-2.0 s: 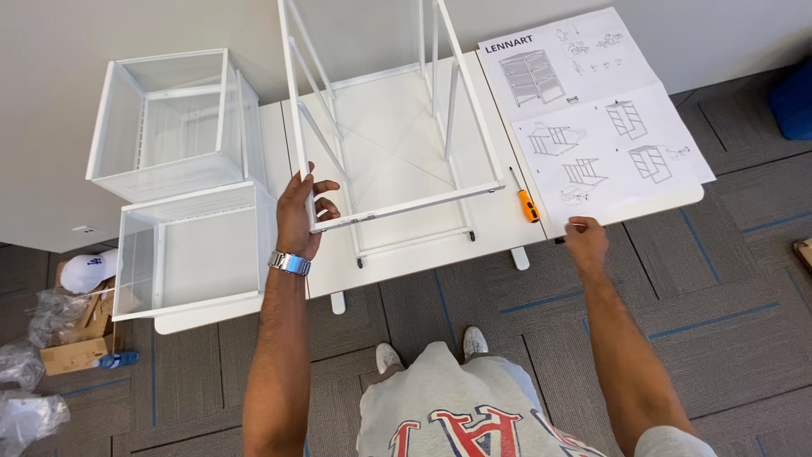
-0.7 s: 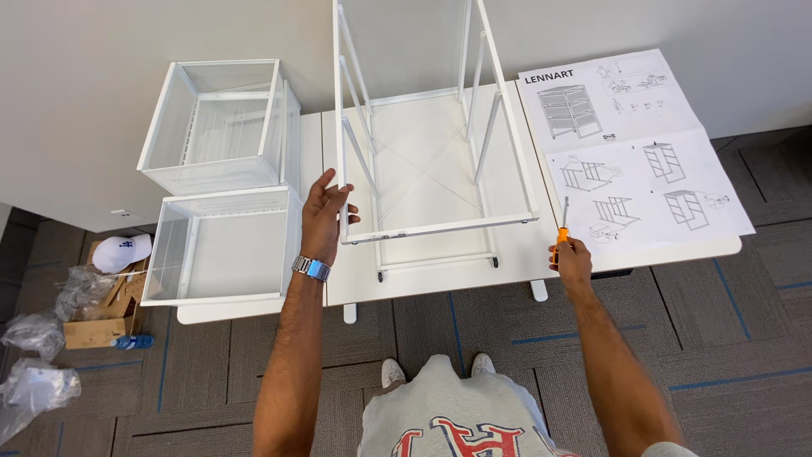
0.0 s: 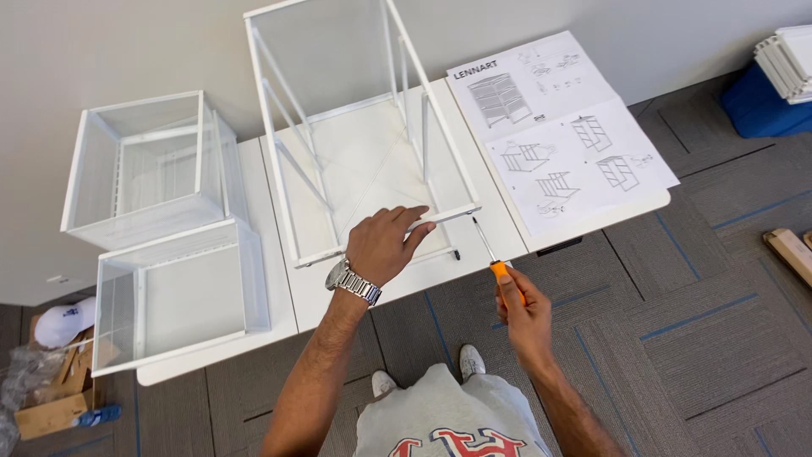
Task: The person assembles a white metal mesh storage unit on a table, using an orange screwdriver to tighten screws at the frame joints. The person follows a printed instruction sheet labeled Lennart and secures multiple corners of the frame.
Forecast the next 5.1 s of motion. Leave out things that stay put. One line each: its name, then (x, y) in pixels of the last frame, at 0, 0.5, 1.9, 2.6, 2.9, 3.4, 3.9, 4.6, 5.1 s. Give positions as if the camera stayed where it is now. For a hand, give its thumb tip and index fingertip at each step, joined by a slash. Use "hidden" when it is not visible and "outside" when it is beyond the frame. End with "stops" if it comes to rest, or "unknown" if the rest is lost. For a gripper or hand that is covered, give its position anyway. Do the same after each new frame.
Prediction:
orange screwdriver: (499, 268) (495, 262) (487, 266) (486, 265) (490, 266) (487, 268) (481, 268) stops
right hand: (509, 278)/(498, 267) (504, 275)/(494, 264) (485, 288)/(499, 261) (488, 274)/(467, 278) (491, 277)/(502, 262) (493, 267)/(471, 269) (491, 261)/(465, 269) (494, 260)/(464, 266) (478, 261)/(460, 267)

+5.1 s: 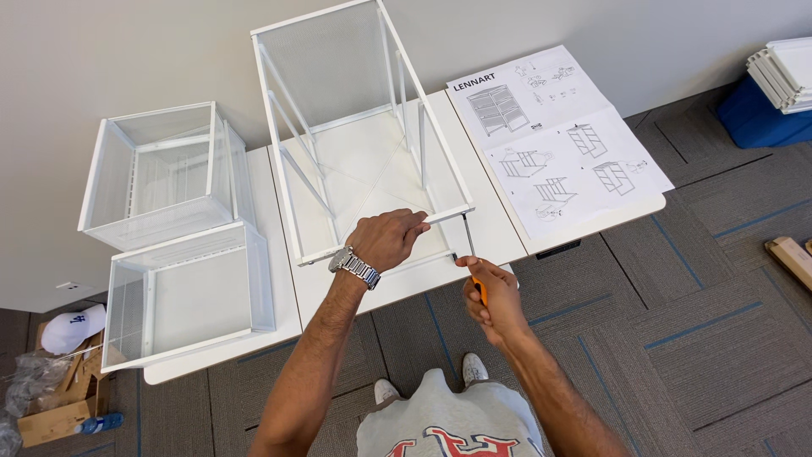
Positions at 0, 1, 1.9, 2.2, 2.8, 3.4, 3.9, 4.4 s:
right hand: (474, 258)/(457, 264) (486, 261)/(463, 259) (479, 260)/(458, 259) (477, 268)/(487, 254) (479, 266)/(464, 262) (482, 262)/(457, 273) (475, 268)/(487, 263) (488, 263)/(458, 266)

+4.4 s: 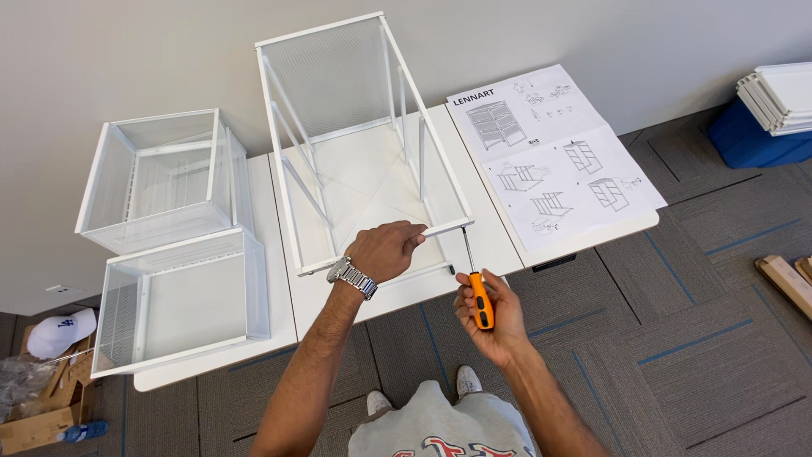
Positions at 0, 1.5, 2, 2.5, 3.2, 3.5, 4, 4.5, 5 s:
orange screwdriver: (476, 279) (482, 276) (481, 274) (474, 275) (481, 259) (475, 279) (474, 273) (474, 278) (468, 274)
right hand: (486, 273)/(457, 276) (474, 282)/(484, 276) (480, 273)/(471, 273) (479, 268)/(463, 260) (481, 267)/(483, 255) (474, 271)/(457, 278) (465, 274)/(465, 273) (481, 270)/(458, 275) (465, 270)/(458, 271)

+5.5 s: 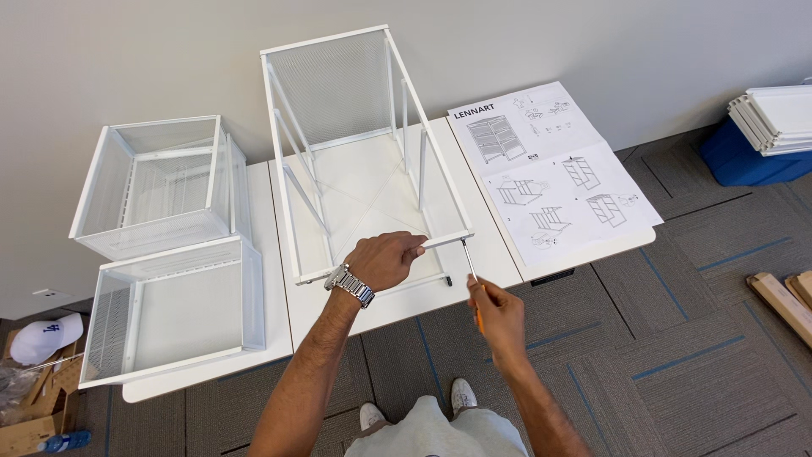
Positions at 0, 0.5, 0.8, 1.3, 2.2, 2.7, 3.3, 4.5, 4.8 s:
right hand: (470, 287)/(477, 283) (474, 282)/(461, 287) (470, 289)/(481, 281) (470, 293)/(452, 293) (476, 285)/(454, 295) (471, 290)/(478, 288) (469, 295)/(466, 291) (469, 295)/(478, 283) (471, 293)/(480, 286)

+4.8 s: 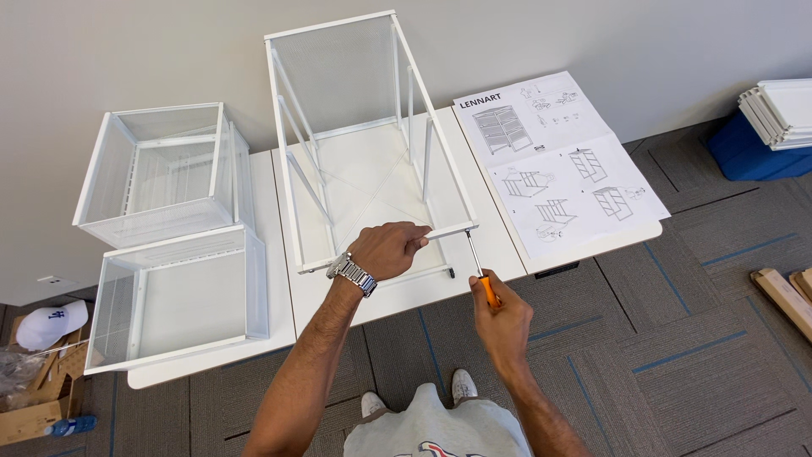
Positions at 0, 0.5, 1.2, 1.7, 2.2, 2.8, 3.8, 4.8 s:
right hand: (476, 284)/(485, 277) (490, 274)/(467, 274) (474, 281)/(485, 276) (486, 280)/(464, 280) (479, 286)/(488, 276) (489, 280)/(464, 287) (487, 285)/(466, 287) (488, 279)/(471, 297)

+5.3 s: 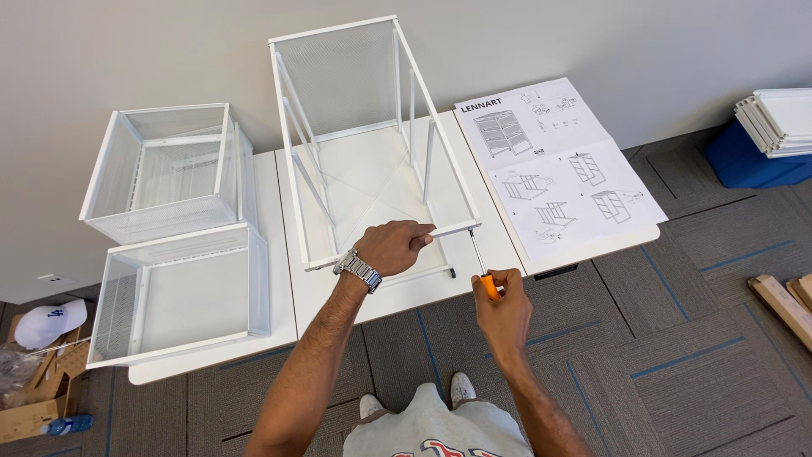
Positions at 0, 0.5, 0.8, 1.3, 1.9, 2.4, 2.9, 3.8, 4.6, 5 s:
right hand: (478, 280)/(490, 276) (480, 278)/(476, 284) (476, 283)/(491, 278) (481, 280)/(479, 282) (477, 278)/(465, 290) (477, 280)/(468, 284) (484, 282)/(476, 282) (474, 280)/(482, 285) (478, 280)/(472, 280) (481, 283)/(483, 282)

